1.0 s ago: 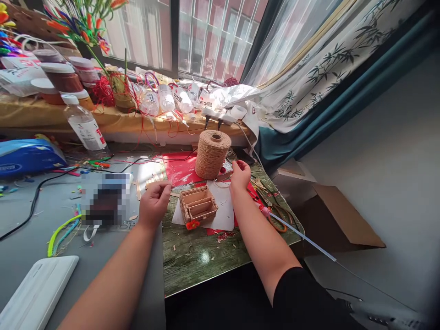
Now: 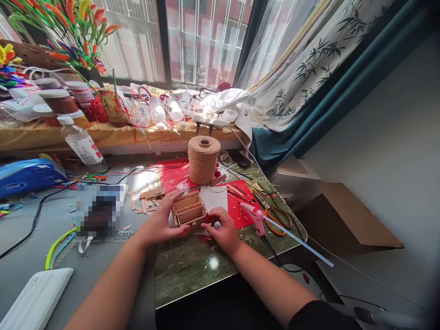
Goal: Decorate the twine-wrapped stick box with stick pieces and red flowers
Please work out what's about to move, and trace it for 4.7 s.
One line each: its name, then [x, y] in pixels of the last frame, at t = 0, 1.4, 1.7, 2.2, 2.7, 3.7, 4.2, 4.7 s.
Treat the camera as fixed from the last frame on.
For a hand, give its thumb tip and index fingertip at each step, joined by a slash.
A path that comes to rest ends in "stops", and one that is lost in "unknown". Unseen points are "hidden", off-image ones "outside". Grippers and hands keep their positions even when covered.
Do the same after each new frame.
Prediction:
small dark red rose: [208, 219] [201, 202] [204, 205] [202, 212] [202, 213] [206, 210] [221, 208] [207, 215]
left hand: [187, 224]/[185, 191] [180, 213]/[174, 189] [182, 218]/[180, 193] [182, 223]/[181, 191] [155, 193]/[154, 184] [167, 203]/[170, 196] [221, 215]/[225, 205] [208, 222]/[205, 211]
right hand: [204, 225]/[207, 216] [200, 202]/[203, 195] [202, 209]/[205, 201] [200, 219]/[200, 209] [201, 220]/[202, 214] [208, 213]/[207, 209] [228, 206]/[220, 210] [255, 245]/[252, 247]

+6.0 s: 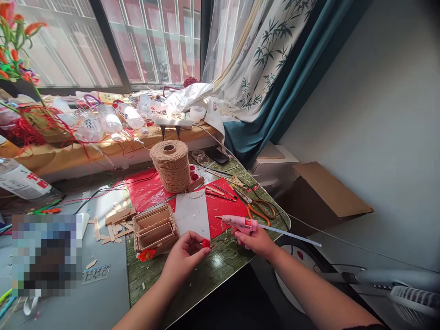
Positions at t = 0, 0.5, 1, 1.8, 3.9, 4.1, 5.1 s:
small dark red rose: [206, 244] [205, 247] [204, 248] [204, 247] [202, 248] [201, 249] [204, 255]
pink hot glue gun: [241, 224] [239, 244] [239, 245] [239, 245] hidden [240, 203] [233, 210]
left hand: [211, 248]/[204, 243] [208, 255]/[201, 249] [208, 255]/[201, 249] [208, 254]/[202, 249] [206, 256]/[200, 248] [205, 256]/[199, 248] [210, 266]/[203, 256]
right hand: [235, 233]/[232, 232] [236, 258]/[227, 249] [234, 260]/[226, 253] [231, 260]/[221, 248] unknown

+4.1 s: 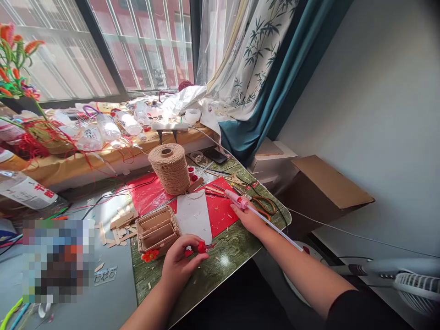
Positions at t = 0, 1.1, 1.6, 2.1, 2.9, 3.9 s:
small dark red rose: [201, 247] [204, 252] [197, 246] [196, 246] [202, 247] [183, 224]
left hand: [205, 254]/[199, 246] [211, 262]/[203, 253] [202, 251]/[193, 246] [200, 252]/[192, 247] [203, 253]/[200, 245] [158, 242]/[162, 230]
right hand: [233, 204]/[232, 199] [233, 218]/[234, 206] [220, 253]/[216, 257] [200, 244]/[198, 248] [208, 245]/[197, 248] [184, 231]/[181, 218]

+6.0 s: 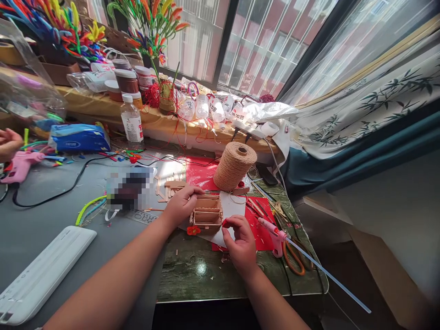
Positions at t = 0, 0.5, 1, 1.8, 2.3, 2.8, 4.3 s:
right hand: [225, 229]/[226, 221] [224, 229]/[224, 219] [226, 231]/[230, 219] [226, 228]/[224, 219] [229, 231]/[230, 220] [227, 239]/[232, 223] [235, 236]/[234, 226]

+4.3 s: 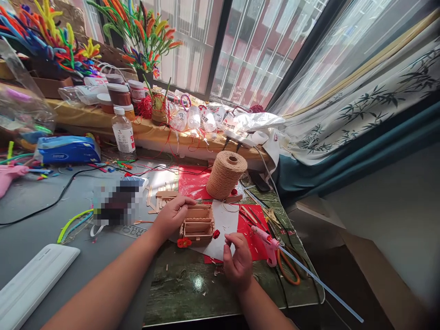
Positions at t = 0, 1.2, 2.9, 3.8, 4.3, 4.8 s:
twine-wrapped stick box: [197, 225] [199, 218] [202, 212] [196, 208] stops
small dark red rose: [216, 234] [214, 213] [222, 220] [212, 214] stops
left hand: [187, 205]/[195, 204] [199, 222]/[198, 190] [187, 225]/[191, 220] [182, 211]/[180, 198] stops

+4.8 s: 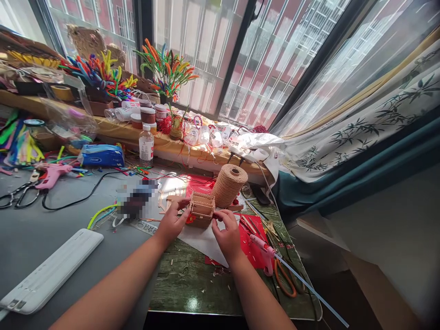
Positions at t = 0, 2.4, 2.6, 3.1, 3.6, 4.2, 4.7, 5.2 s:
small dark red rose: [215, 215] [217, 215] [217, 215] [217, 215] [217, 215] [217, 215] [215, 215] [216, 224]
red flower with yellow center: hidden hidden hidden [229, 253] [225, 263] [248, 238] [248, 233] [239, 233]
right hand: [216, 219]/[213, 213] [232, 296]/[224, 296] [233, 294]/[225, 293] [236, 263]/[229, 259] [239, 260]/[231, 255] [247, 242]/[241, 240] [242, 236]/[238, 233] [236, 237]/[233, 239]

